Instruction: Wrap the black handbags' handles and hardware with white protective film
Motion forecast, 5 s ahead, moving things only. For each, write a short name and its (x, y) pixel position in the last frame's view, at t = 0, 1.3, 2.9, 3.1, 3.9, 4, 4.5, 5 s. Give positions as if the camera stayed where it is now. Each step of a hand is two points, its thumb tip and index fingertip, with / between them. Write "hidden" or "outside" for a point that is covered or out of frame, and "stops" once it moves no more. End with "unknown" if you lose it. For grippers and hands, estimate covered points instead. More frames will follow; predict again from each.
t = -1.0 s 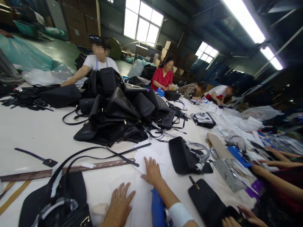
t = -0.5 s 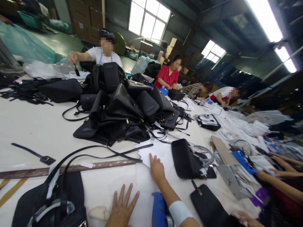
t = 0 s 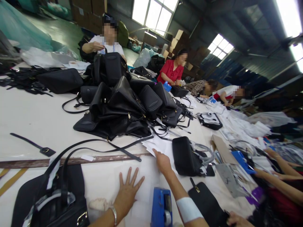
black handbag with gold hardware: (51, 203) (51, 203) outside outside outside stops
stack of white paper sheets: (159, 150) (153, 160) (158, 159) stops
white protective film piece: hidden hidden (163, 151) (134, 196) outside outside outside outside
left hand: (132, 198)/(145, 177) (130, 196)/(138, 174) outside outside unknown
right hand: (160, 158)/(154, 149) (156, 156)/(154, 151) (166, 148)/(166, 145) (139, 191)/(140, 177) unknown

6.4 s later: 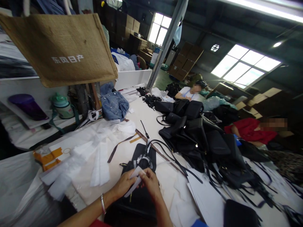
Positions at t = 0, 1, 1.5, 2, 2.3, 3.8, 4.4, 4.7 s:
white protective film piece: (134, 180) (142, 178) (143, 180) (141, 185) (139, 186) (145, 191) (144, 185) (142, 185)
left hand: (139, 178)/(142, 175) (142, 182)/(143, 180) (145, 183)/(147, 180) (148, 182)/(144, 183) (147, 185)/(143, 183) (153, 189)/(149, 189) (149, 185)/(147, 185) (148, 183)/(147, 183)
right hand: (141, 172)/(142, 176) (146, 176)/(147, 183) (148, 176)/(147, 182) (155, 183)/(154, 183) outside unknown

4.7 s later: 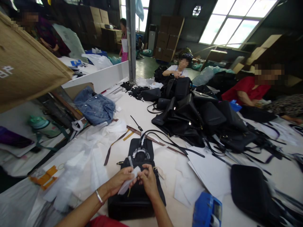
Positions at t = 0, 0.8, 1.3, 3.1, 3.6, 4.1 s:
piece of clear tape: hidden hidden hidden outside outside (169, 217)
left hand: (136, 175)/(137, 175) (138, 176)/(138, 175) (131, 173)/(130, 171) (133, 187)/(133, 183) (135, 189)/(132, 185) (132, 183)/(131, 184)
right hand: (141, 172)/(143, 167) (138, 170)/(140, 170) (126, 183)/(129, 181) outside unknown

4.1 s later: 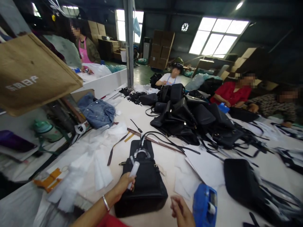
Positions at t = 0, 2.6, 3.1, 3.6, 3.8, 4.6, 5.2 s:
black handbag with gold hardware: (142, 183) (142, 183) (143, 165) (144, 181) (144, 181) (147, 174) (147, 174)
white protective film piece: hidden (131, 112) (152, 140) (142, 174) (145, 180) (158, 167) (159, 166)
right hand: (173, 197)/(171, 197) (136, 115)/(135, 116) (156, 140)/(156, 144) (162, 166)/(162, 171) (159, 169)/(161, 171) (167, 159)/(164, 160) (167, 157)/(165, 159)

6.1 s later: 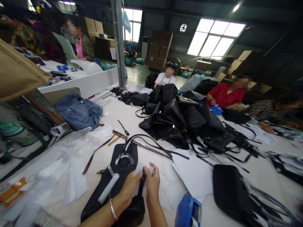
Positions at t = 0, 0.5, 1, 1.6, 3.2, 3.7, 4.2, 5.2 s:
white protective film piece: (141, 173) (144, 177) (145, 177) (146, 177) (156, 182) (153, 190) (150, 199) (146, 197)
left hand: (144, 172)/(146, 168) (144, 172)/(146, 169) (148, 177)/(150, 170) (149, 173)/(151, 170) (154, 190)/(159, 185) unknown
right hand: (148, 168)/(150, 164) (148, 175)/(146, 169) (151, 177)/(149, 169) (149, 175)/(148, 169) (160, 179)/(158, 184) (167, 203)/(165, 205) outside outside

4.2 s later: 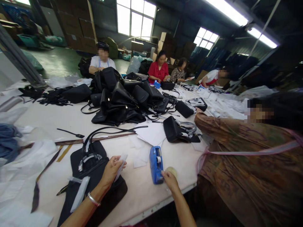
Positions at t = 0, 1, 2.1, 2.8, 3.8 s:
white protective film piece: (121, 166) (117, 167) (116, 164) (116, 163) (112, 165)
piece of clear tape: (161, 169) (159, 180) (121, 156) hidden hidden
left hand: (125, 160)/(122, 159) (120, 159)/(119, 159) (119, 154)/(120, 155) (114, 161)/(120, 164) (114, 165)/(117, 168)
right hand: (162, 171)/(164, 178) (158, 182)/(158, 185) (123, 153)/(122, 153) (121, 161)/(120, 158) (115, 175)/(115, 162)

